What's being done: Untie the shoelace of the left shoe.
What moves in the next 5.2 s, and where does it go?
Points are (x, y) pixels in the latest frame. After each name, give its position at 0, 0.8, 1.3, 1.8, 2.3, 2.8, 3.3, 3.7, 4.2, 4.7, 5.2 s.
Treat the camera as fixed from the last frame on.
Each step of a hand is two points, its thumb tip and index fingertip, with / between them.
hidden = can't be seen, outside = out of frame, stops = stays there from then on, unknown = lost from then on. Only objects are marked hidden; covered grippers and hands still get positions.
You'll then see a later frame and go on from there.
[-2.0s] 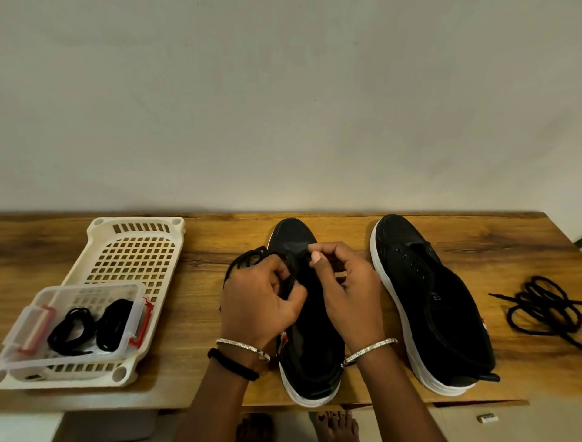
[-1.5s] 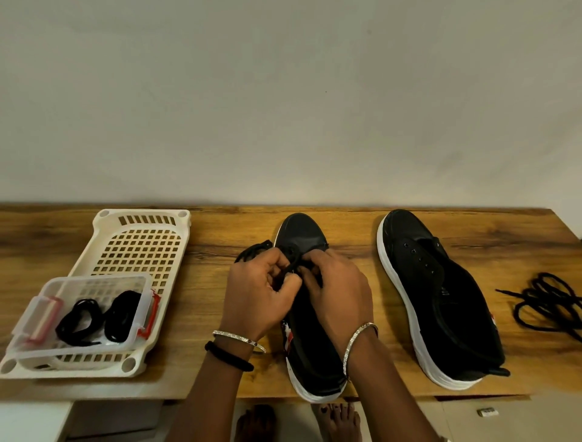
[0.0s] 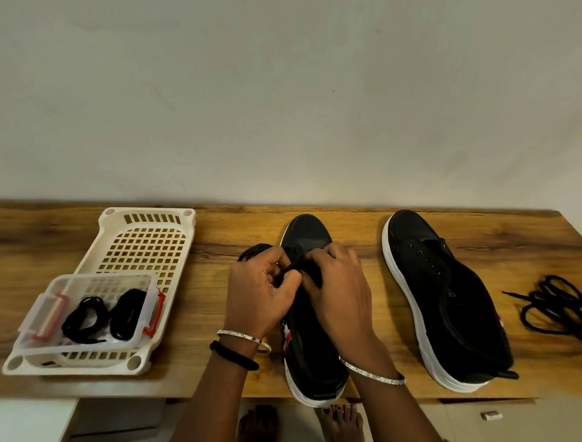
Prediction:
black shoelace: (271, 254) (273, 254) (294, 255) (299, 254) (320, 257) (304, 257) (334, 256) (305, 255) (341, 259) (311, 251) (338, 255)
right hand: (300, 266)/(303, 255) (310, 255)/(322, 233) (310, 254)/(313, 259) (315, 256)/(321, 231) (359, 253)/(356, 256) (303, 268)/(304, 253) (350, 263)/(345, 267) (303, 269)/(304, 256) (360, 258)/(355, 260) (302, 269)/(302, 263) (338, 249)/(356, 236)

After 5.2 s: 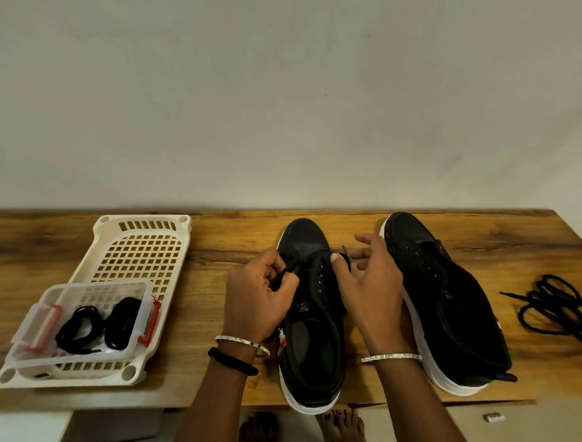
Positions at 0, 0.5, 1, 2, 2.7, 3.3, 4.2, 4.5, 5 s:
black shoelace: (335, 259) (339, 256) (344, 271) (336, 280) (328, 266) (348, 280) (346, 276) (336, 269) (347, 271)
left hand: (289, 271)/(287, 277) (308, 283)/(317, 256) (303, 284)/(325, 272) (298, 284)/(320, 271) (297, 286)/(320, 271) (299, 284)/(319, 270) stops
right hand: (334, 253)/(352, 239) (352, 256)/(349, 256) (367, 247)/(358, 251) (337, 251)/(332, 261) (326, 261)/(326, 260) (388, 225)/(388, 244) (399, 235)/(396, 239) (324, 262)/(327, 248) (367, 234)/(364, 239)

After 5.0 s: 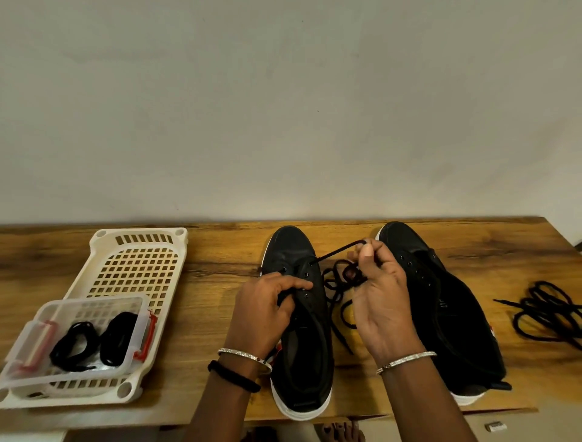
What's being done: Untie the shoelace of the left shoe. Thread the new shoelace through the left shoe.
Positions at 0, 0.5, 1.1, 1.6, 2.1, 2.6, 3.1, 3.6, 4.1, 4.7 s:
black shoelace: (342, 283) (353, 293) (338, 285) (343, 295) (341, 281) (394, 317) outside (500, 297) (517, 303) (517, 303)
left hand: (296, 294)/(314, 280) (296, 294)/(313, 279) (297, 295)/(314, 280) (294, 290)/(312, 280) (307, 265)/(313, 264) (396, 285)/(403, 277) (560, 291)/(562, 284) (491, 269)/(517, 265) (381, 321)/(398, 316) (111, 402)/(121, 393)
right hand: (361, 245)/(358, 250) (415, 234)/(407, 246) (350, 247)/(335, 260) (347, 267)/(352, 273) (351, 303)/(342, 284) (389, 315)/(386, 309) outside (514, 298)/(528, 281) (517, 325)/(515, 319) (198, 395)/(183, 398)

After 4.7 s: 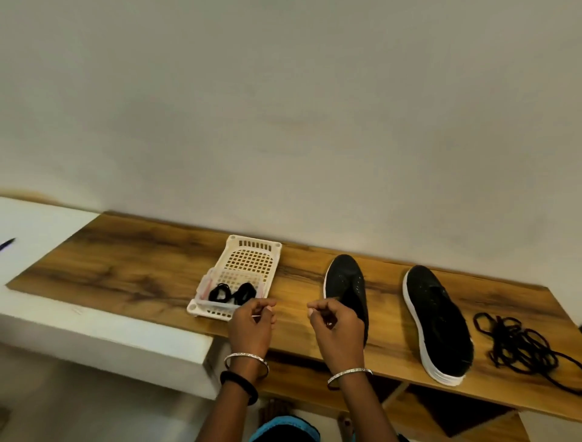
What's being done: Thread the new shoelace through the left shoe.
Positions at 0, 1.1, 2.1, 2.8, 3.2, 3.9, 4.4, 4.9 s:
black sneaker with white sole: (346, 293) (346, 293) (346, 293) (346, 293) (350, 307) (350, 314) (350, 317) (349, 319)
black shoelace: (244, 293) (256, 276) (359, 321) (386, 376) (386, 339) (378, 349) (354, 282) (344, 282)
left hand: (269, 308)/(276, 304) (248, 270)/(243, 269) (307, 305)/(312, 302) (335, 289)/(340, 286) (350, 290)/(344, 272) (340, 277)/(347, 276) (335, 281)/(347, 276) (337, 282)/(336, 275)
right hand: (311, 310)/(307, 307) (292, 298)/(289, 294) (429, 291)/(421, 290) (405, 264)/(403, 266) (381, 284)/(379, 274) (362, 276)/(360, 275) (352, 282)/(352, 281) (346, 281)/(345, 280)

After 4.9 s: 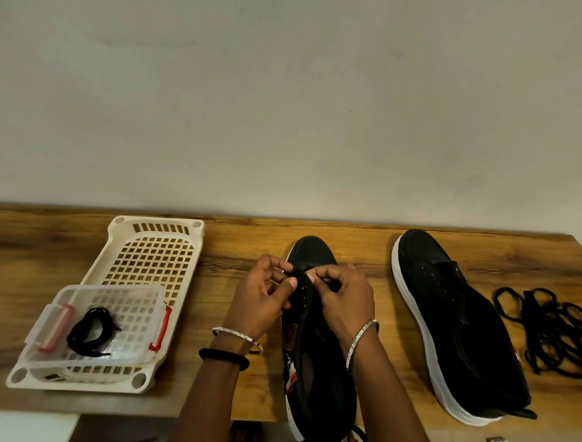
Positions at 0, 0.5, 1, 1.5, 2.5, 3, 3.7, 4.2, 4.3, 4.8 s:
black shoelace: (304, 276) (297, 277) (278, 283) (257, 273) (293, 273) (324, 273) (329, 247) (342, 268) (336, 267) (293, 251)
left hand: (293, 280)/(291, 267) (280, 272)/(282, 271) (271, 267)/(269, 259) (191, 227)/(201, 247) (186, 221)/(211, 228) (298, 268)/(291, 243) (257, 262)/(257, 265) (338, 263)/(340, 260) (326, 258)/(328, 258) (215, 258)/(214, 262)
right hand: (308, 275)/(306, 274) (301, 277)/(299, 274) (307, 279)/(301, 270) (307, 276)/(303, 266) (359, 258)/(353, 258) (335, 266)/(323, 253) (414, 251)/(408, 228) (352, 270)/(344, 263) (344, 270)/(335, 262) (401, 253)/(391, 240)

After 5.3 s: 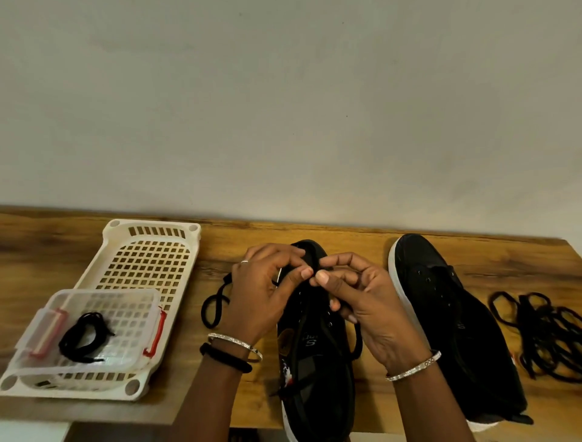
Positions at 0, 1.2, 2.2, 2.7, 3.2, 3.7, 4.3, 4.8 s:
black shoelace: (311, 275) (237, 288) (223, 295) (224, 295) (224, 296) (224, 296) (337, 277) (258, 274)
left hand: (309, 264)/(308, 266) (319, 270)/(319, 249) (299, 278)/(300, 281) (301, 278)/(303, 280) (311, 270)/(310, 274) (321, 271)/(317, 270) (320, 289)/(284, 238) (250, 251)/(235, 238)
right hand: (320, 275)/(320, 266) (325, 270)/(316, 258) (296, 312)/(311, 272) (291, 315)/(311, 273) (327, 283)/(322, 292) (333, 273)/(322, 281) (380, 255)/(383, 260) (337, 286)/(335, 292)

